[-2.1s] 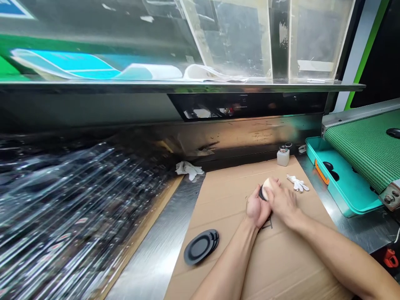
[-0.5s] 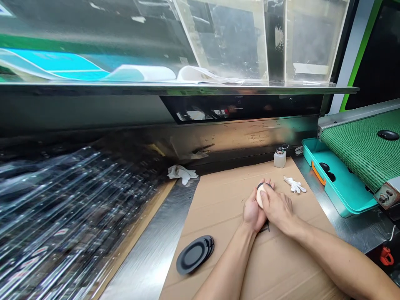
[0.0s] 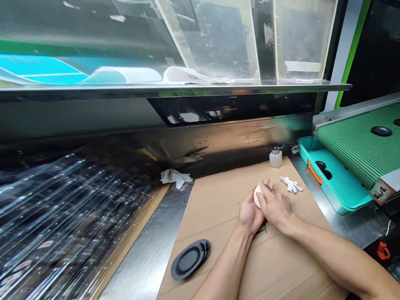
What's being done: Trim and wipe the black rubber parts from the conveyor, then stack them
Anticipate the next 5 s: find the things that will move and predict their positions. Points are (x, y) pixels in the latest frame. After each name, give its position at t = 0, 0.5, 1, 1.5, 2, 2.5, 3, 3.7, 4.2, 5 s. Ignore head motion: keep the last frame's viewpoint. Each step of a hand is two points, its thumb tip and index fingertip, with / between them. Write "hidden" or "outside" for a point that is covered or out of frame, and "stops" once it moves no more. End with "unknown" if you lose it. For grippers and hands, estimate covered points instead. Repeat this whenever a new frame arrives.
black round rubber part: (266, 189) (257, 190) (243, 189) (259, 192) (252, 190) (255, 191) (262, 191) (263, 193) (268, 198) (268, 199)
cream half-round sponge pad: (258, 196) (270, 183) (288, 210) stops
small white cloth: (291, 184) (291, 184) (278, 178) (262, 192) (276, 178) (273, 180) (274, 144) (263, 186) (268, 191) (267, 192)
left hand: (256, 187)/(265, 178) (248, 187)/(257, 178) (231, 187)/(242, 178) (252, 187)/(262, 182) (244, 187)/(251, 181) (246, 186)/(263, 185) (248, 179)/(260, 181) (256, 183)/(269, 187) (263, 183)/(274, 200) (262, 186)/(273, 197)
right hand: (263, 188)/(263, 179) (272, 179)/(274, 180) (280, 179)/(278, 176) (264, 193)/(261, 193) (279, 178)/(276, 173) (276, 179)/(274, 178) (280, 144)/(278, 144) (269, 185)/(269, 187) (272, 191)/(273, 193) (270, 190)/(271, 193)

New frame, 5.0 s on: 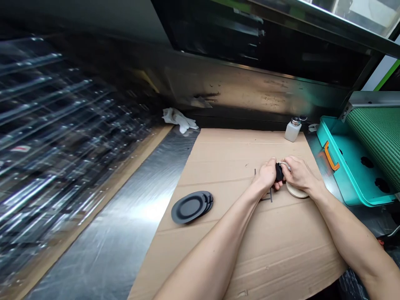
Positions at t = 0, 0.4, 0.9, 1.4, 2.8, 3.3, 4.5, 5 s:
black round rubber part: (279, 172) (278, 171) (267, 164) (265, 163) (274, 166) (272, 161) (270, 162) (263, 161)
cream half-round sponge pad: (296, 191) (296, 191) (296, 191) (296, 191) (296, 191) (296, 191) (278, 155) (286, 161)
small white cloth: (285, 165) (282, 163) (296, 154) (294, 155) hidden hidden (316, 175) (316, 175)
left hand: (275, 157)/(285, 172) (277, 157)/(283, 174) (264, 157)/(278, 160) (260, 155)/(276, 157) (272, 159)/(280, 157) (265, 156)/(276, 153) (268, 156)/(279, 154) (257, 152)/(269, 151)
right hand: (282, 164)/(282, 167) (282, 164)/(282, 167) (292, 153)/(290, 153) (292, 154)/(289, 153) (279, 165)/(275, 167) (291, 163)/(287, 164) (274, 167)/(271, 161) (285, 165)/(285, 159)

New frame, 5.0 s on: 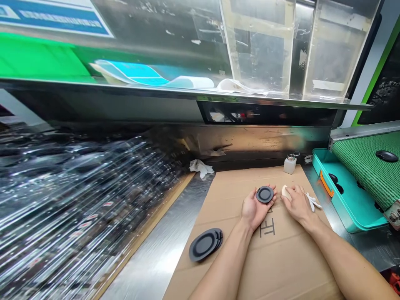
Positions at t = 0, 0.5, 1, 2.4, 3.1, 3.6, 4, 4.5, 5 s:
black round rubber part: (264, 195) (265, 194) (265, 195) (250, 198) (261, 193) (240, 190) (240, 188) (250, 195) (253, 195)
cream half-round sponge pad: (286, 193) (277, 194) (281, 194) (279, 202) (284, 197) stops
left hand: (259, 188)/(269, 185) (260, 189)/(267, 185) (260, 189)/(266, 184) (252, 186)/(259, 185) (269, 187)/(263, 190) (243, 194)/(238, 182) (249, 195)/(243, 187) (242, 188)/(260, 197) (248, 190)/(259, 196)
right hand: (284, 196)/(284, 191) (278, 201)/(274, 194) (281, 201)/(279, 196) (280, 199)/(282, 195) (282, 200)/(284, 195) (282, 201)/(285, 198) (283, 200)/(284, 196) stops

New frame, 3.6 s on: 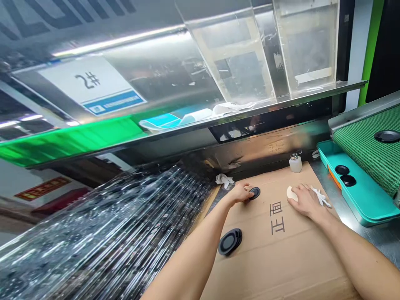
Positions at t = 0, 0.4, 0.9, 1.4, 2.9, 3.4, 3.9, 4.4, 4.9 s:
black round rubber part: hidden hidden hidden hidden (301, 172) (270, 191) (276, 194) (279, 192) (281, 193)
cream half-round sponge pad: (291, 193) (291, 193) (291, 192) (292, 192) (289, 191) (275, 191) (278, 188) (289, 177) (285, 197)
left hand: (255, 196)/(251, 186) (260, 196)/(255, 190) (246, 192)/(262, 197) (250, 193)/(264, 197) (299, 174)/(295, 167) (270, 186)/(277, 184) (275, 187)/(282, 182) (273, 187)/(279, 183) (278, 187)/(285, 183)
right hand: (289, 198)/(293, 195) (290, 197)/(292, 193) (290, 197)/(292, 193) (289, 197)/(292, 192) (286, 200)/(290, 196) (275, 200)/(273, 190) (278, 195)/(277, 188) (287, 185)/(288, 174) (284, 192)/(283, 191)

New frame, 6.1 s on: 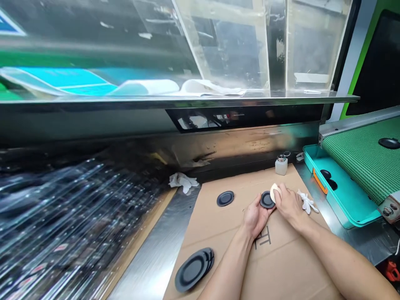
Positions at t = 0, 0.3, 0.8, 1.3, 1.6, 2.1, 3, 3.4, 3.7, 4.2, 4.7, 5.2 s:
black round rubber part: (267, 200) (261, 203) (270, 199) (266, 201) (268, 197) (270, 197) (265, 197) (262, 198) (266, 199) (266, 200) (259, 207) (258, 207)
cream half-round sponge pad: (274, 193) (266, 194) (266, 181) (260, 194) (279, 194) (279, 198) (283, 195) (276, 200) (273, 201) (270, 201) (276, 203) (275, 205)
left hand: (262, 192)/(271, 187) (263, 193)/(272, 187) (264, 193)/(273, 190) (264, 192)/(274, 187) (265, 192)/(272, 189) (267, 191)/(274, 191) (251, 193)/(267, 187) (257, 193)/(263, 188) (276, 204)/(257, 185) (273, 200)/(267, 196) (268, 213)/(259, 199) (266, 209)/(261, 206)
right hand: (277, 189)/(279, 189) (269, 193)/(272, 190) (279, 190)/(281, 184) (273, 192)/(276, 182) (274, 198)/(271, 192) (274, 197)/(271, 195) (284, 188)/(283, 183) (281, 192)/(281, 187) (280, 194)/(280, 189) (280, 194)/(280, 189) (280, 194)/(280, 190) (296, 189)/(297, 188)

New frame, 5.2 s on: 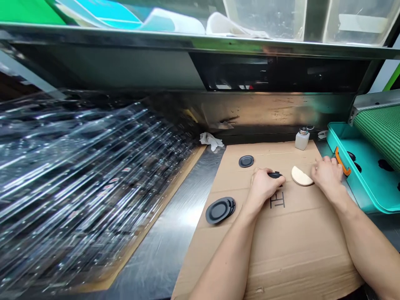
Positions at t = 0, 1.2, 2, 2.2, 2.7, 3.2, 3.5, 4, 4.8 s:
black round rubber part: (274, 175) (285, 180) (285, 181) (282, 180) (288, 180) (291, 183) (291, 184) (291, 184) (280, 177)
small white cloth: hidden hidden hidden hidden hidden hidden (297, 179) (297, 180) (304, 169)
left hand: (282, 179)/(277, 175) (285, 188)/(283, 172) (283, 165)/(294, 175) (277, 166)/(292, 176) (285, 167)/(291, 191) (289, 170)/(292, 191) (289, 172)/(292, 194) (289, 172)/(292, 196) (275, 168)/(288, 172)
right hand: (314, 167)/(315, 166) (291, 178)/(290, 180) (291, 172)/(288, 175) (292, 171)/(289, 174) (293, 178)/(293, 185) (294, 178)/(294, 186) (294, 178)/(295, 186) (295, 178)/(296, 186) (299, 165)/(297, 169)

